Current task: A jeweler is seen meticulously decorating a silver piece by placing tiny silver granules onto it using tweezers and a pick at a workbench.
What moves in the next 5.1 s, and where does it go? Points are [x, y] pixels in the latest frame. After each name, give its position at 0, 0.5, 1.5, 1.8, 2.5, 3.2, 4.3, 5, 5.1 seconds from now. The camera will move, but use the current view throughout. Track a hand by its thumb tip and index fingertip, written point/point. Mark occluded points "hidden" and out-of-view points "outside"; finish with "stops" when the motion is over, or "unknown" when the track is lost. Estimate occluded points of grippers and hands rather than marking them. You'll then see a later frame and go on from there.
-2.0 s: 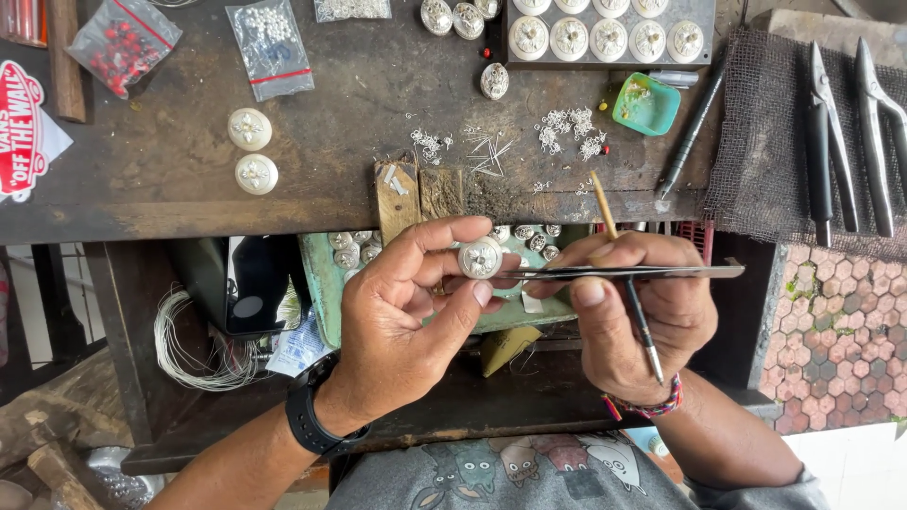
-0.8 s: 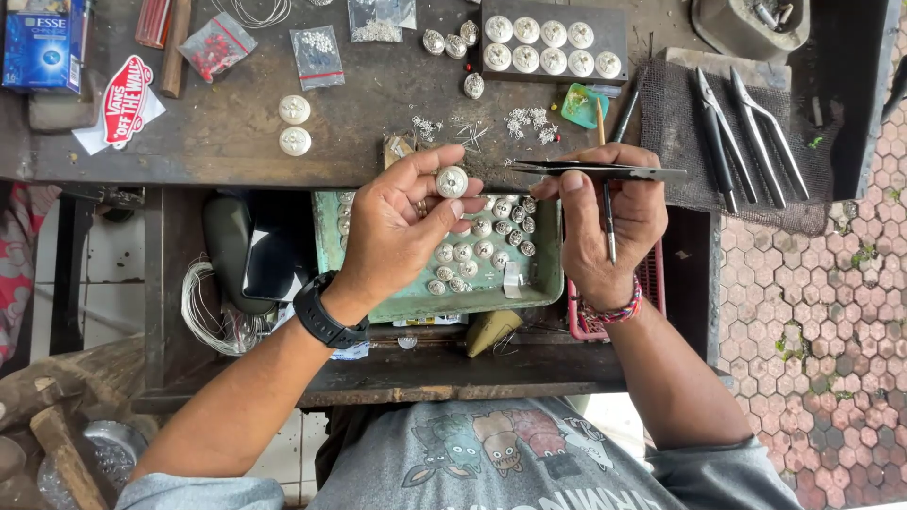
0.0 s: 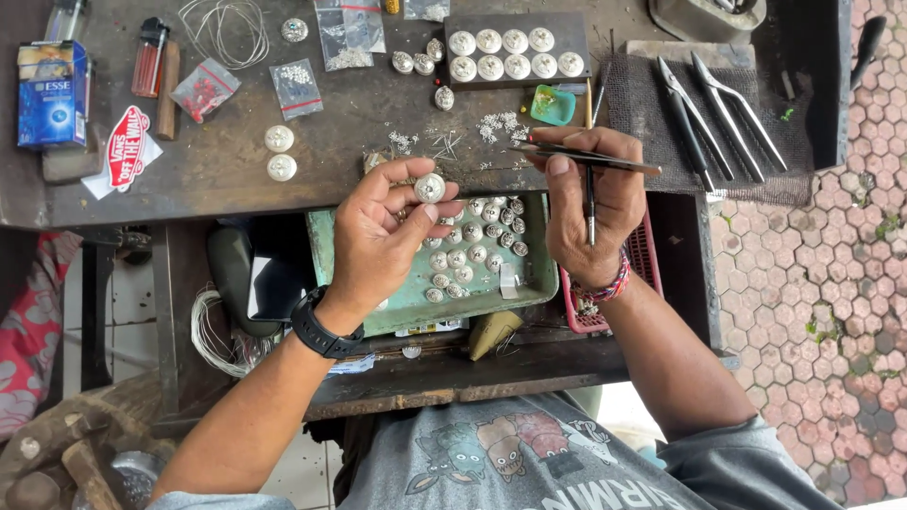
round domed silver ornament: [429, 187] [439, 182] [428, 195] [429, 198] [421, 222] [421, 222] [434, 186] [432, 198] [435, 185]
metal tweezers: [585, 157] [681, 66] [654, 89] stops
thin brush pick with black and wooden handle: [590, 162] [713, 89] [609, 108] [589, 97] [577, 102] [581, 103] stops
left hand: [433, 204]/[431, 169] [447, 204]/[440, 167] [435, 207]/[429, 184] [433, 213]/[430, 188] [422, 239]/[422, 207] [424, 239]/[422, 209] [441, 196]/[436, 176] [436, 210]/[434, 187] [441, 196]/[436, 174]
right hand: [561, 157]/[574, 145] [697, 82]/[698, 45] [586, 92]/[595, 82] [577, 82]/[574, 81] [565, 89]/[562, 84] [576, 91]/[566, 88] stops

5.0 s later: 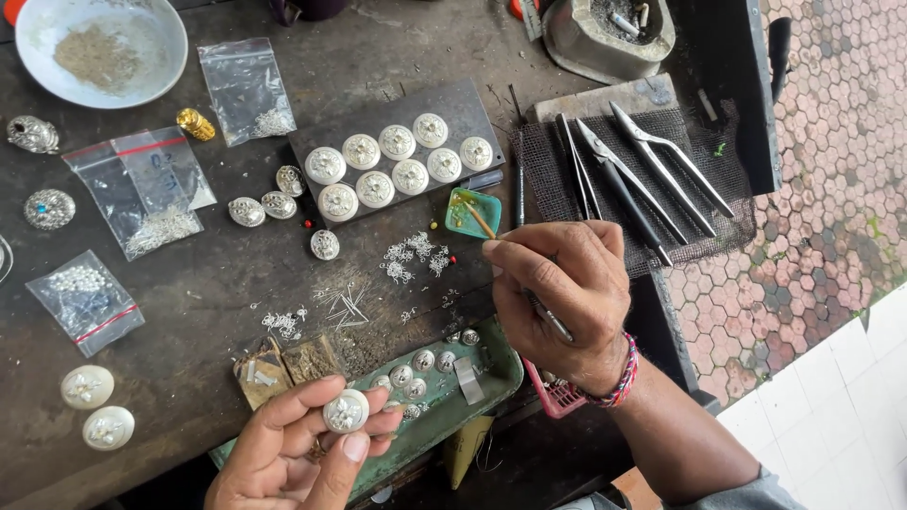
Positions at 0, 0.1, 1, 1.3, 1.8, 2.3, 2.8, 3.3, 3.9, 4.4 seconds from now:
round domed silver ornament: [346, 411] [344, 415] [346, 412] [347, 411] [324, 418] stops
thin brush pick with black and wooden handle: [519, 272] [517, 281] [509, 272] [521, 277] [481, 450] [434, 475] [425, 471] stops
left hand: [356, 440]/[343, 383] [358, 437]/[341, 387] [356, 432]/[343, 386] [357, 434]/[343, 385] [343, 446]/[321, 392] stops
right hand: [512, 252]/[490, 259] [506, 260]/[487, 270] [496, 249]/[479, 258] [499, 253]/[489, 263] [443, 438]/[447, 434] [406, 478]/[405, 457] [397, 474]/[396, 456] [399, 482]/[398, 461] [396, 489]/[392, 470] [401, 482]/[395, 461]

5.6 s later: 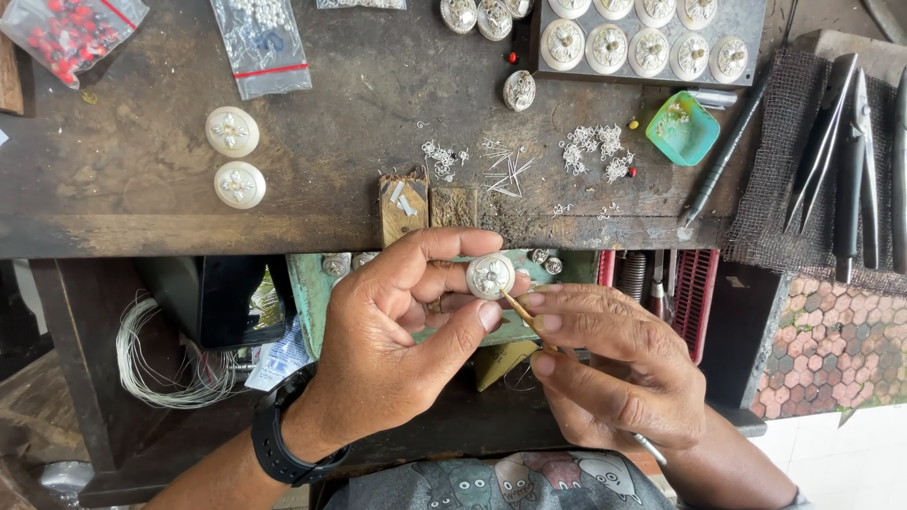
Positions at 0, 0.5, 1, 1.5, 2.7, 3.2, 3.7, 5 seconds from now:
round domed silver ornament: [490, 276] [492, 276] [505, 274] stops
metal tweezers: [822, 144] [822, 144] [822, 144] outside [666, 237] [678, 233] [717, 257] [670, 249]
thin brush pick with black and wooden handle: [584, 377] [596, 382] outside outside [704, 230] [713, 227] [752, 243] [699, 241]
left hand: [498, 310]/[496, 246] [500, 308]/[497, 244] [517, 305]/[505, 244] [520, 300]/[508, 243] [523, 292]/[513, 241] stops
right hand: [536, 359]/[542, 361] [550, 364]/[551, 370] outside [900, 175]/outside [655, 207]/[673, 197] [665, 204]/[684, 195] [700, 225]/[723, 220] [654, 227]/[667, 213]

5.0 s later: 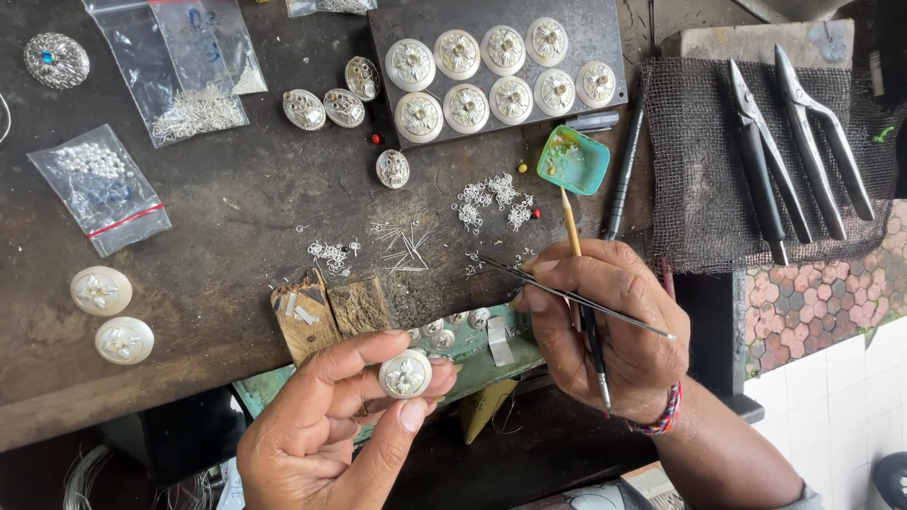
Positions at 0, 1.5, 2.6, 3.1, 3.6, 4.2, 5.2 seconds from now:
metal tweezers: [575, 296] [597, 245] [589, 294] [591, 294] [605, 286] [593, 280] [583, 302]
thin brush pick with black and wooden handle: [585, 297] [616, 271] [595, 299] [591, 298] [610, 293] [603, 285] [588, 302]
right hand: [538, 291]/[548, 274] [561, 256]/[571, 244] [543, 286]/[562, 274] [544, 286]/[557, 270] [561, 281]/[584, 273] [558, 271]/[572, 260] [540, 295]/[560, 279]

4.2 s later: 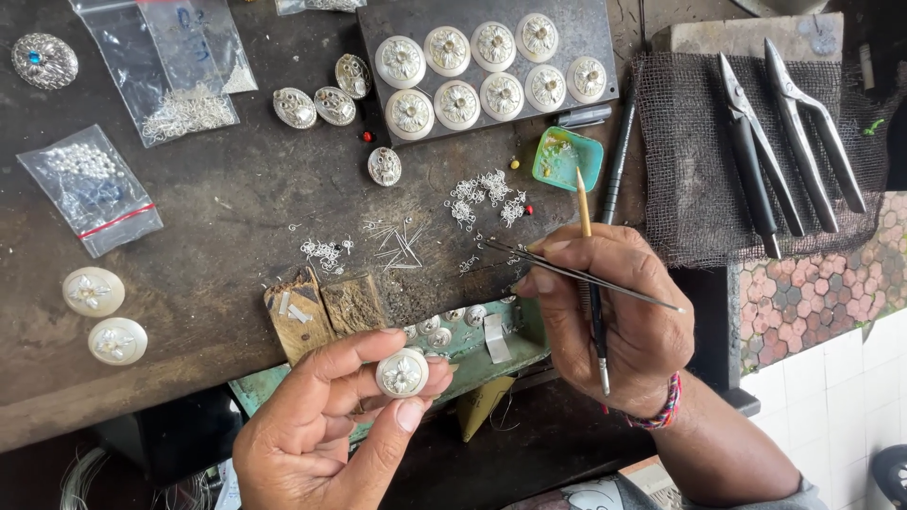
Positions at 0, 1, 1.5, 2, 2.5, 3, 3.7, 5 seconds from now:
round domed silver ornament: [402, 374] [400, 373] [402, 373] [399, 372] [367, 391] [377, 393] [381, 390] [394, 385]
metal tweezers: [582, 276] [573, 298] [576, 279] [575, 279] [542, 353] [520, 374] [539, 367] [526, 381]
thin brush pick with black and wooden handle: [592, 280] [578, 298] [587, 284] [586, 285] [556, 368] [531, 388] [550, 384] [534, 396]
left hand: [420, 392]/[399, 341] [416, 393]/[399, 343] [420, 393]/[399, 341] [414, 394]/[397, 338] [381, 431]/[367, 358] [392, 430]/[369, 364] [398, 424]/[376, 360] [405, 418]/[390, 352]
right hand: [548, 268]/[561, 256] [531, 291]/[550, 275] [545, 270]/[555, 258] [543, 272]/[553, 260] [519, 382]/[527, 349] [499, 404]/[507, 368] [514, 388]/[530, 362] [496, 397]/[517, 370]

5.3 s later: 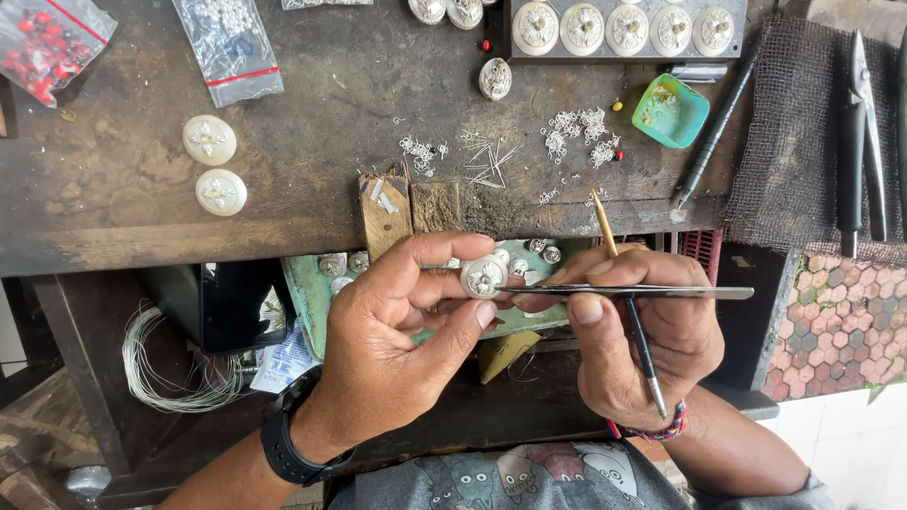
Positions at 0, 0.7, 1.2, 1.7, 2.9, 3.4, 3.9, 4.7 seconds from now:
metal tweezers: [625, 290] [623, 292] [741, 265] [722, 203] [529, 170] [510, 172] [519, 171] [556, 163]
thin brush pick with black and wooden handle: [629, 303] [627, 305] [731, 266] [733, 210] [539, 176] [524, 179] [531, 180] [566, 169]
left hand: [488, 308]/[486, 251] [488, 308]/[485, 250] [501, 303]/[493, 247] [507, 294]/[498, 239] [483, 300]/[488, 249] stops
right hand: [589, 298]/[611, 280] [587, 297]/[607, 284] [670, 249]/[711, 244] [683, 186]/[706, 179] [493, 177]/[546, 191] [477, 173]/[480, 154] [483, 176]/[491, 153] [517, 174]/[557, 181]

